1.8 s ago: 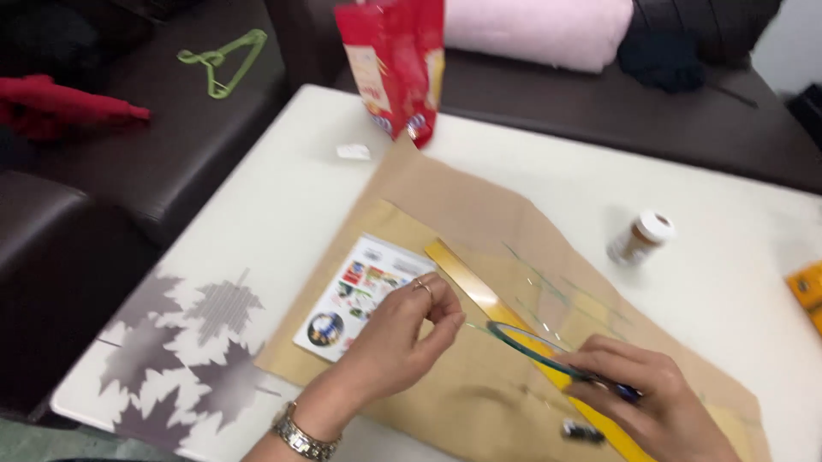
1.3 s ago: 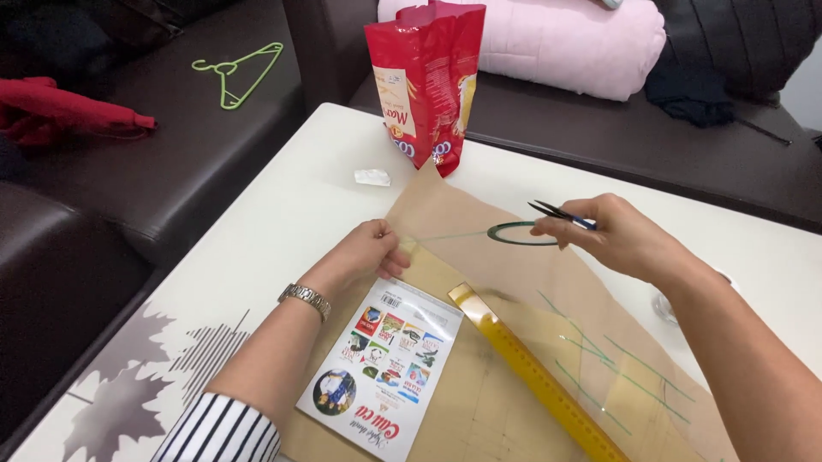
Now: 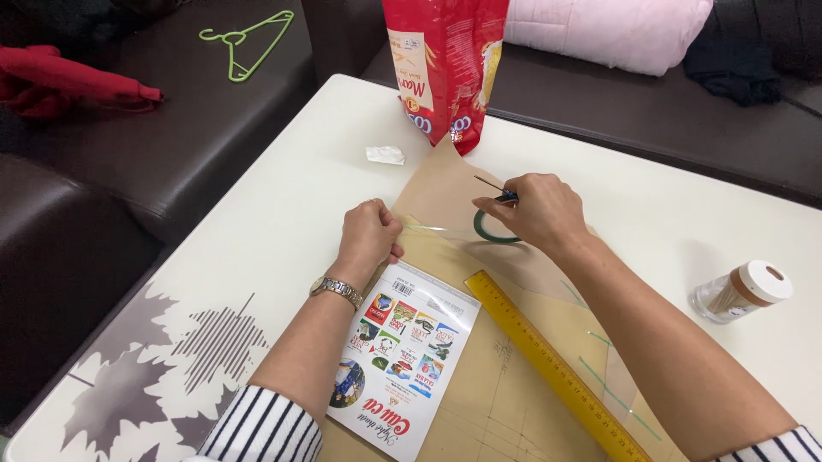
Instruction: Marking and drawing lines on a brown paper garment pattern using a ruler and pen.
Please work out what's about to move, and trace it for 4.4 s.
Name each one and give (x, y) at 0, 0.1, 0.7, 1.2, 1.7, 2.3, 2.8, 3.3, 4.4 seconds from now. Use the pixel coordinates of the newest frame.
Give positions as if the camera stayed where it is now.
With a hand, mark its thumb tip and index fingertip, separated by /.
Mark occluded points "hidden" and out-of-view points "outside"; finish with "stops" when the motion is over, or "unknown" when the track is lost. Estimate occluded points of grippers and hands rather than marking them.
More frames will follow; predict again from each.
green tape roll: (501, 225) (498, 223) (487, 215) (485, 216) (484, 217) (483, 217) (483, 218) (484, 217) (491, 208)
red and blue thread snips: (498, 191) (497, 191) (482, 190) (478, 191) (478, 192) (478, 194) (478, 195) (479, 195) (505, 189)
left hand: (396, 225)/(395, 231) (395, 225)/(396, 231) (392, 228)/(392, 233) (390, 228)/(389, 232) (384, 233)/(385, 240) (378, 230)/(382, 224) (407, 247)/(407, 250) (444, 259)/(427, 233) (478, 203)/(478, 179)
right hand: (482, 201)/(507, 217) (480, 200)/(505, 215) (472, 203)/(496, 211) (468, 202)/(494, 214) (470, 203)/(494, 215) (471, 204)/(493, 216) (471, 204)/(493, 216) (470, 208)/(495, 217) (500, 197)/(499, 193)

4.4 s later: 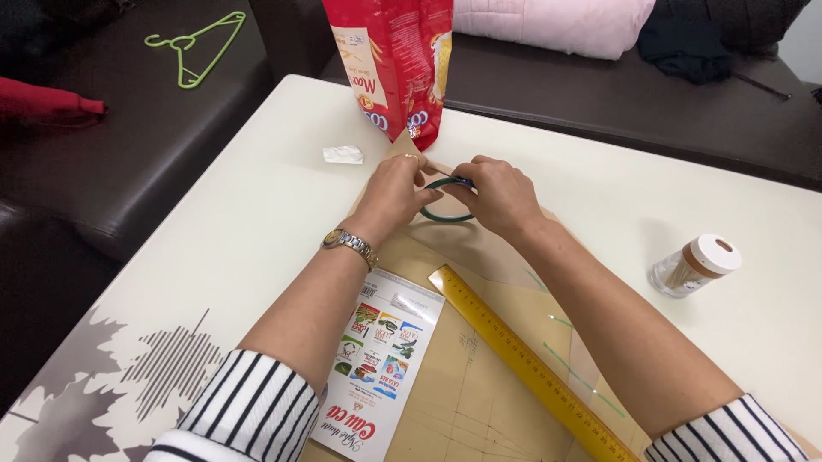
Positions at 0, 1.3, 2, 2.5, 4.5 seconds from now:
green tape roll: (448, 200) (422, 183) (531, 190) (597, 245) outside
red and blue thread snips: (460, 181) (429, 225) (591, 180) (670, 244) hidden
left hand: (434, 196)/(434, 172) (403, 201)/(403, 198) (423, 237)/(392, 215) (442, 255)/(426, 222) outside
right hand: (454, 189)/(455, 185) (431, 225)/(438, 233) (550, 193)/(574, 220) (627, 244)/(614, 267) unknown

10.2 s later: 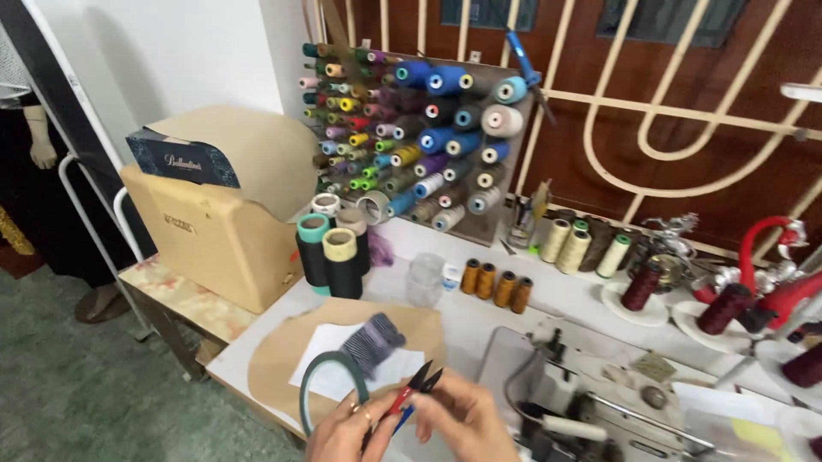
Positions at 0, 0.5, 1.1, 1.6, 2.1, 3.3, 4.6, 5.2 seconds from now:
green tape roll: (333, 394) (318, 248) (357, 222) (348, 200) (360, 190) (375, 202) (385, 233) (424, 265)
red and blue thread snips: (410, 395) (382, 246) (404, 216) (378, 202) (389, 199) (391, 214) (397, 249) (437, 285)
left hand: (394, 416)/(404, 383) (362, 261)/(372, 254) (348, 196)/(358, 205) (339, 185)/(347, 188) (353, 182)/(357, 180) (350, 165)/(359, 182) (346, 182)/(357, 190) (359, 193)/(363, 199)
right hand: (412, 397)/(404, 395) (366, 255)/(358, 246) (382, 215)/(383, 208) (362, 199)/(366, 205) (375, 194)/(377, 200) (383, 207)/(383, 207) (391, 242)/(386, 248) (429, 276)/(419, 281)

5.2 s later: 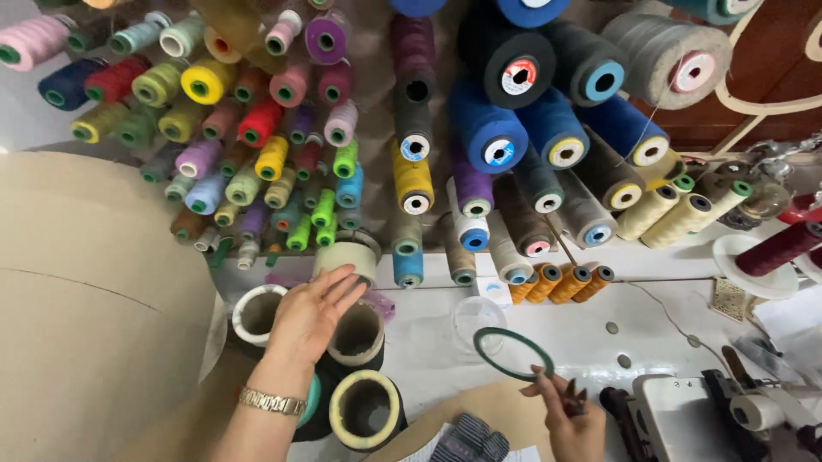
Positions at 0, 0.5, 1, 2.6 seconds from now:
green tape roll: (512, 354) (579, 286) (551, 238) hidden
red and blue thread snips: (574, 398) (631, 328) (593, 260) outside
left hand: (327, 274)/(336, 276) (313, 268)/(343, 254) (315, 267)/(342, 260) outside
right hand: (543, 379)/(527, 392) (599, 306)/(587, 328) (573, 252)/(561, 264) outside

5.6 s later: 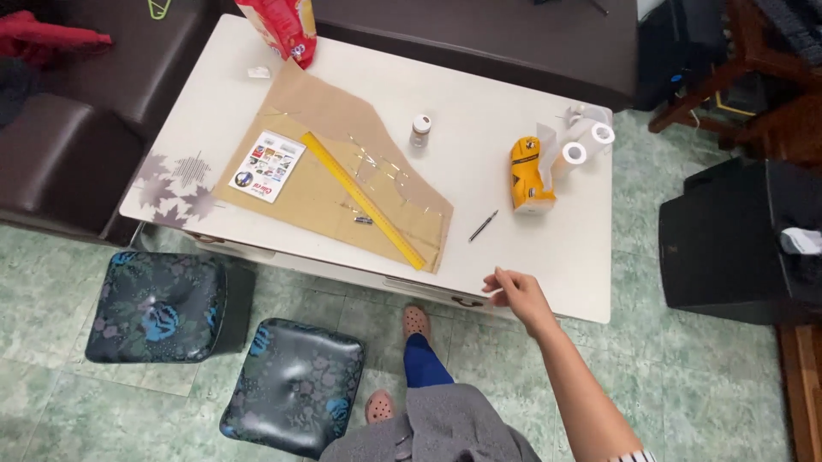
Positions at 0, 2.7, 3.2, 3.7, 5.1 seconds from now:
black pen: (483, 226) (488, 220) (481, 216) (482, 227) (445, 202)
right hand: (498, 271)/(486, 284) (494, 236)/(499, 239) (481, 226)/(485, 223) (475, 223)/(480, 218) (436, 199)/(435, 203)

